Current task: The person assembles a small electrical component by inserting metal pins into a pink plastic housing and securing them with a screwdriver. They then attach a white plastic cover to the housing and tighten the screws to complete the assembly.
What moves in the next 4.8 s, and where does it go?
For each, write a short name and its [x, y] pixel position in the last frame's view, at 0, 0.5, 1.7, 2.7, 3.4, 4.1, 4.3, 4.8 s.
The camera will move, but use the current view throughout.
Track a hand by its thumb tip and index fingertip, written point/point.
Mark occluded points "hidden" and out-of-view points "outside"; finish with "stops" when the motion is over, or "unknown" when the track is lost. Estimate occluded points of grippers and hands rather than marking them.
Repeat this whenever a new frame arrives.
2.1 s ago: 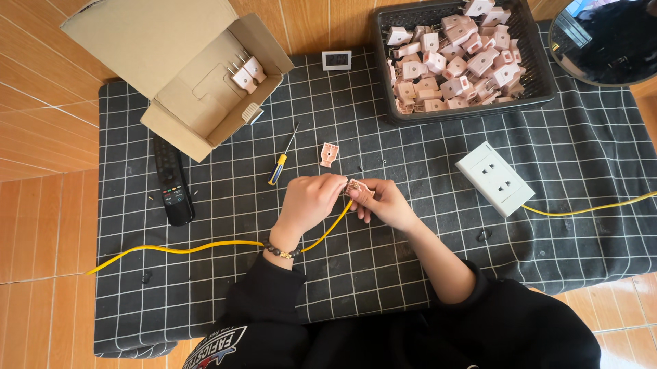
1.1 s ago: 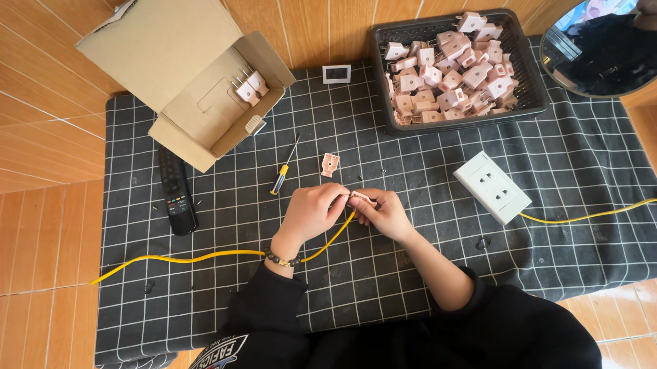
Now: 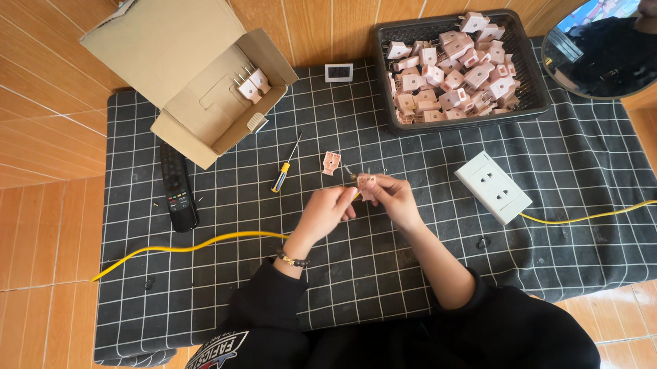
pink plug housing with metal pins: [366, 186] [369, 181] [354, 200] [353, 206] [363, 184] stops
pale pink plug cover: [332, 163] [332, 163] [332, 163] [332, 163] [331, 167] [341, 182] [336, 180] [347, 172]
yellow cable: [235, 235] [238, 235] [234, 253] [236, 255] [238, 249] stops
left hand: [355, 190]/[358, 203] [363, 196]/[365, 213] [344, 192]/[348, 192] [344, 193]/[350, 194] [338, 185]/[339, 167] [346, 189]/[342, 171] [337, 197]/[346, 189] [351, 187]/[349, 169]
right hand: [365, 181]/[358, 180] [372, 176]/[364, 173] [356, 191]/[343, 191] [351, 206]/[342, 202] [361, 183]/[356, 176] [367, 182]/[374, 159] [366, 182]/[376, 158] [367, 183]/[381, 156]

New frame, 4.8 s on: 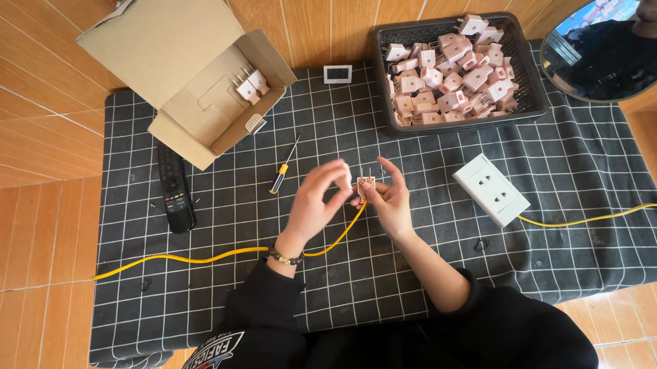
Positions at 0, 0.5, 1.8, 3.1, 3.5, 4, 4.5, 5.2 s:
pink plug housing with metal pins: [365, 187] [365, 190] [367, 186] [349, 191] [351, 193] [352, 195] [352, 196] [337, 184]
pale pink plug cover: [346, 175] [364, 186] [367, 185] [351, 191] [351, 194] [353, 195] [352, 196] [338, 184]
tiny metal nut: hidden hidden hidden hidden [381, 174] [376, 178] [364, 188] [354, 201]
left hand: [350, 190]/[348, 172] [368, 205]/[371, 191] [363, 198]/[372, 185] [347, 184]/[349, 182] [350, 188]/[351, 184] [352, 189]/[353, 186] [350, 188]/[352, 184] [333, 177]/[336, 174]
right hand: [366, 186]/[380, 158] [365, 195]/[380, 161] [358, 194]/[359, 172] [383, 176]/[383, 173] [383, 175]/[385, 174] [376, 178]/[377, 177] [360, 191]/[368, 184] [375, 184]/[376, 179]

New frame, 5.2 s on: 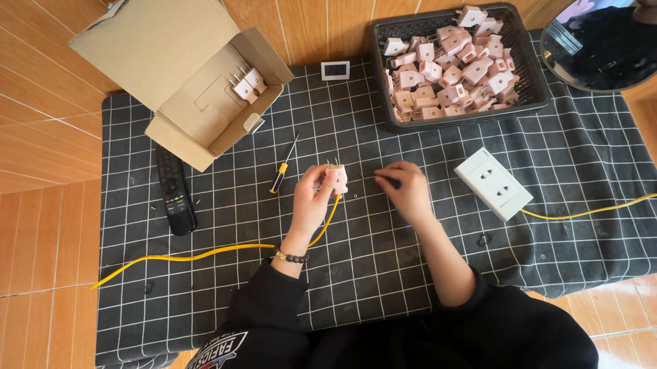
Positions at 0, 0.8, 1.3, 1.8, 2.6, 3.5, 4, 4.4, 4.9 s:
pink plug housing with metal pins: [338, 179] [343, 183] [344, 182] [344, 182] [341, 180] [356, 191] [353, 185] [356, 188] [343, 210]
pale pink plug cover: [339, 179] [344, 183] [345, 182] [345, 182] [342, 180] [356, 191] [353, 185] [356, 188] [343, 210]
left hand: [334, 172]/[336, 169] [343, 176]/[343, 171] [343, 175]/[342, 172] [343, 175]/[341, 172] [342, 174]/[339, 169] [357, 183]/[358, 180] [350, 175]/[352, 172] [350, 177]/[355, 173] [358, 197]/[363, 184]
right hand: [376, 178]/[377, 173] [365, 175]/[368, 176] [367, 177]/[370, 173] [370, 172]/[372, 171] [359, 198]/[360, 191] [360, 185]/[366, 171] [361, 188]/[364, 166] [351, 195]/[358, 172] [342, 222]/[346, 199]

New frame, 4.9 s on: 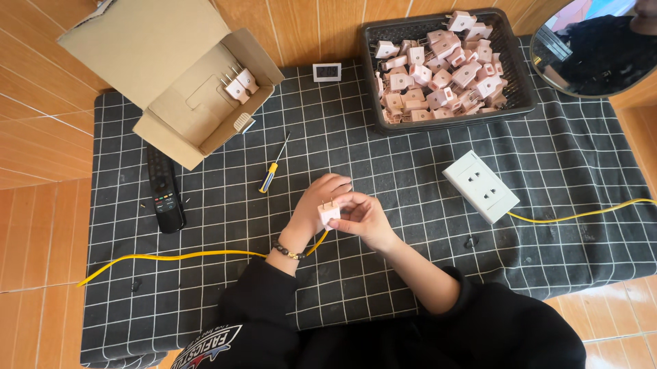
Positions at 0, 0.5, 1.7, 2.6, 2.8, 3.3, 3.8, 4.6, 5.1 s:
pink plug housing with metal pins: [330, 214] [330, 209] [342, 182] [340, 185] [339, 184] [366, 165] [363, 167] stops
pale pink plug cover: [330, 214] [330, 209] [342, 182] [340, 185] [339, 184] [366, 165] [363, 167] stops
yellow cable: [220, 252] [219, 254] [218, 240] [218, 244] [218, 244] [227, 225] stops
left hand: [346, 202]/[352, 189] [346, 202]/[346, 196] [333, 186]/[332, 181] [341, 189]/[336, 173] [339, 188]/[334, 173] [351, 216]/[354, 208] [342, 219]/[343, 215] [339, 216]/[346, 210] [339, 203]/[346, 200]
right hand: [328, 226]/[332, 203] [326, 219]/[331, 198] [335, 192]/[348, 170] [335, 197]/[343, 175] [335, 195]/[342, 173] [358, 176]/[366, 160] [355, 176]/[365, 160] stops

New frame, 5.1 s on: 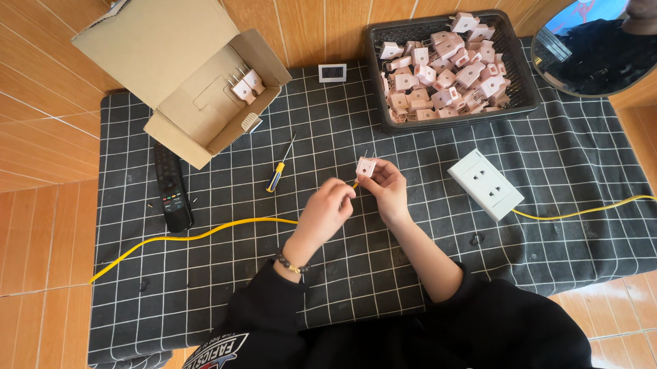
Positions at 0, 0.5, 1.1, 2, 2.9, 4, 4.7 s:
pink plug housing with metal pins: [365, 168] [353, 178] [351, 179] [355, 178] [373, 160] [373, 164] [371, 165]
pale pink plug cover: [365, 168] [353, 178] [351, 179] [355, 178] [373, 160] [372, 164] [369, 165]
yellow cable: [232, 223] [228, 233] [228, 235] [228, 236] [237, 229] stops
yellow and blue screwdriver: [279, 168] [279, 168] [279, 168] [279, 168] [319, 168] [336, 188] [338, 183]
small metal screw: [354, 188] [349, 182] [349, 181] [355, 180] [373, 162] [371, 167] [368, 168]
left hand: [345, 200]/[352, 197] [344, 188]/[350, 187] [347, 185]/[348, 182] [304, 173]/[301, 155] [318, 170]/[313, 165] [335, 193]/[341, 185] [336, 192]/[340, 190]
right hand: [356, 176]/[366, 159] [347, 187]/[356, 169] [343, 191]/[352, 170] [348, 188]/[356, 166] [368, 169]/[378, 154] [364, 171]/[376, 158] [363, 174]/[378, 163]

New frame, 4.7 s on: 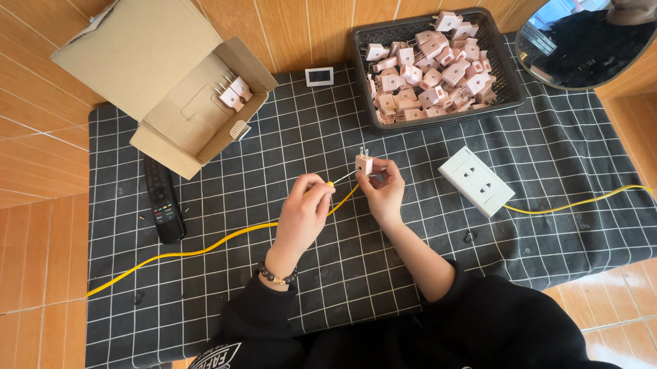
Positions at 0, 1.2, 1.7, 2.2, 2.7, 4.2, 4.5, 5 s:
left hand: [328, 193]/[332, 191] [322, 184]/[317, 170] [326, 187]/[334, 172] [330, 185]/[332, 169] [321, 182]/[317, 169] [313, 177]/[300, 158] [332, 189]/[331, 162] [331, 190]/[340, 174]

